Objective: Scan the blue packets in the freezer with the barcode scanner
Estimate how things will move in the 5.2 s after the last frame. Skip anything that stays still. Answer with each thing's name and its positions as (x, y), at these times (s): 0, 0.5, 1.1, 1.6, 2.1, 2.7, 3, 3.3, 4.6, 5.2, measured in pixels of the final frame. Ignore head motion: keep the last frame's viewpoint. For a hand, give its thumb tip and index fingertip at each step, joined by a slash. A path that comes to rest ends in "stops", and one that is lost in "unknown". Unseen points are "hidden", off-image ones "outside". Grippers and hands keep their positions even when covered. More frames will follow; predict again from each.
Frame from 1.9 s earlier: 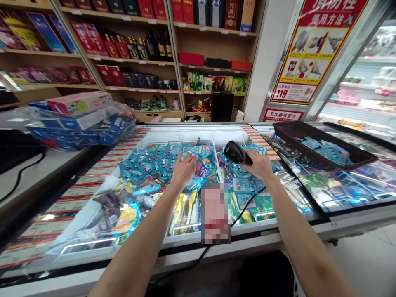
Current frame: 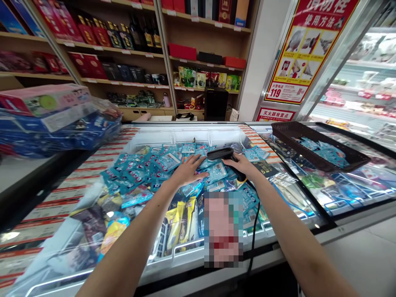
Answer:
black barcode scanner: (223, 155) (235, 149) (237, 153) (243, 151) (249, 149) (241, 152) (240, 152) (239, 153) (231, 159) (229, 158)
bunch of blue packets: (232, 185) (234, 183) (235, 185) (240, 187) (242, 185) (232, 174) (229, 174) (223, 177) stops
left hand: (208, 175)/(206, 157) (215, 175)/(212, 157) (201, 155)/(198, 152) (224, 173)/(226, 159) (252, 216)/(263, 194) (242, 192)/(250, 173) (222, 167)/(226, 157) (195, 157)/(194, 150) (208, 167)/(197, 158) (196, 166)/(194, 158)
right hand: (226, 162)/(224, 159) (236, 157)/(237, 156) (239, 161)/(242, 160) (245, 160)/(248, 161) (250, 156)/(252, 158) (244, 160)/(247, 159) (243, 161)/(246, 159) (241, 162)/(244, 159) (235, 168)/(237, 162) (236, 166)/(234, 154)

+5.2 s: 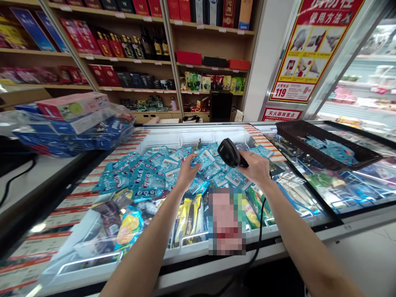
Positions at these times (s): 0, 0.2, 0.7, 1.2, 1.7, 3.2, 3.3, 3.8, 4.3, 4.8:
black barcode scanner: (231, 154) (226, 156) (223, 167) (222, 167) (228, 160) (231, 158) (230, 159) (225, 165) stops
blue packet: (203, 159) (205, 158) (197, 158) (197, 160) (181, 156) (179, 162) (179, 162) (179, 162) (179, 162) hidden
blue packet: hidden hidden hidden hidden hidden (209, 165) (205, 163) (203, 160) (203, 159) (196, 157)
left hand: (201, 163)/(199, 155) (204, 161)/(203, 152) (192, 161)/(191, 152) (193, 160)/(190, 152) (179, 158)/(172, 147) (208, 171)/(203, 160) (203, 168)/(199, 157) (200, 166)/(197, 155) (199, 166)/(197, 154) (193, 162)/(186, 149)
right hand: (239, 162)/(236, 150) (235, 165)/(231, 156) (230, 174)/(229, 165) (229, 173)/(229, 166) (235, 169)/(235, 161) (237, 166)/(238, 158) (237, 167)/(237, 158) (232, 172)/(231, 163) stops

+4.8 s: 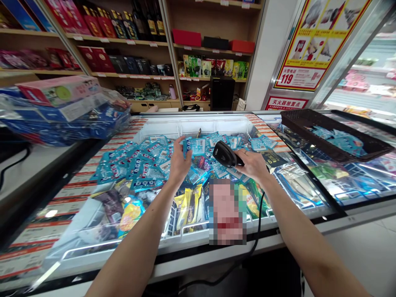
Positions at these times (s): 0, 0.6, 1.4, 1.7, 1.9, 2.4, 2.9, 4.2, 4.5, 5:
blue packet: (194, 147) (181, 146) hidden hidden hidden hidden hidden hidden hidden hidden
left hand: (191, 152)/(184, 138) (187, 155)/(188, 142) (195, 149)/(195, 143) (199, 150)/(202, 147) (202, 148)/(202, 149) (207, 153)/(200, 139) (205, 154)/(193, 137) (194, 151)/(189, 148) stops

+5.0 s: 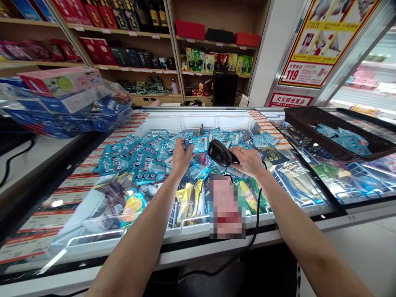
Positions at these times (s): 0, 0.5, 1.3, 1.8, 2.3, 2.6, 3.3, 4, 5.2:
black barcode scanner: (222, 153) (230, 146) (231, 145) (231, 145) (232, 144) (232, 145) (233, 143) (233, 143) (230, 147)
blue packet: (197, 144) (179, 143) hidden hidden hidden hidden hidden hidden hidden
blue packet: hidden hidden hidden hidden hidden hidden hidden (204, 141) (193, 144)
left hand: (194, 146)/(189, 142) (176, 142)/(168, 133) (192, 152)/(195, 148) (187, 151)/(191, 150) (190, 150)/(192, 151) (192, 150)/(193, 149) (212, 146)/(215, 140) (211, 145)/(212, 135) (190, 143)/(185, 140)
right hand: (230, 161)/(229, 153) (238, 153)/(237, 145) (239, 154)/(238, 144) (238, 153)/(239, 144) (239, 153)/(239, 144) (239, 154)/(239, 144) (239, 152)/(240, 144) (240, 152)/(240, 143) (238, 155)/(236, 147)

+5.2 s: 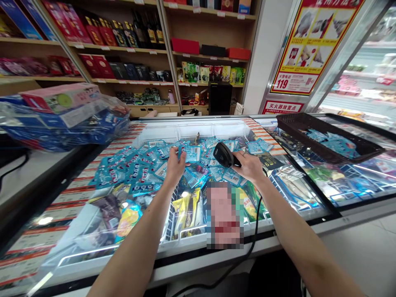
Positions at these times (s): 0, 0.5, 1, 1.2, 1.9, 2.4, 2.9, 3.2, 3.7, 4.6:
black barcode scanner: (226, 155) (222, 162) (221, 162) (221, 162) (221, 162) (223, 160) (225, 158) (229, 153) stops
blue packet: (190, 153) (190, 154) (189, 153) (189, 153) (189, 153) (175, 149) hidden hidden hidden hidden
left hand: (187, 153)/(183, 150) (187, 152)/(182, 150) (185, 152)/(180, 149) (186, 152)/(180, 149) (186, 153)/(181, 149) (175, 154)/(165, 145) (184, 159)/(187, 153) (187, 161)/(189, 159) (189, 158)/(189, 157) (192, 159)/(187, 149)
right hand: (234, 163)/(232, 155) (230, 168)/(228, 160) (229, 169)/(228, 160) (229, 169)/(228, 160) (229, 170)/(227, 161) (231, 167)/(229, 159) (234, 166)/(231, 157) (236, 163)/(236, 154) stops

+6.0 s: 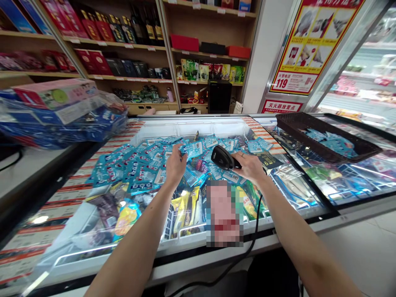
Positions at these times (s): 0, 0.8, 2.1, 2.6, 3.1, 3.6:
black barcode scanner: (225, 158) (224, 159) (228, 154) (231, 151) (230, 153) (229, 154)
left hand: (187, 155)/(183, 146) (186, 154)/(183, 146) (195, 160)/(197, 158) (192, 158)/(190, 155) (193, 163)/(207, 156) (201, 160)/(197, 155)
right hand: (232, 166)/(231, 157) (232, 167)/(230, 158) (236, 162)/(234, 153) (238, 160)/(238, 151) (237, 162)/(236, 153) (236, 163)/(235, 154)

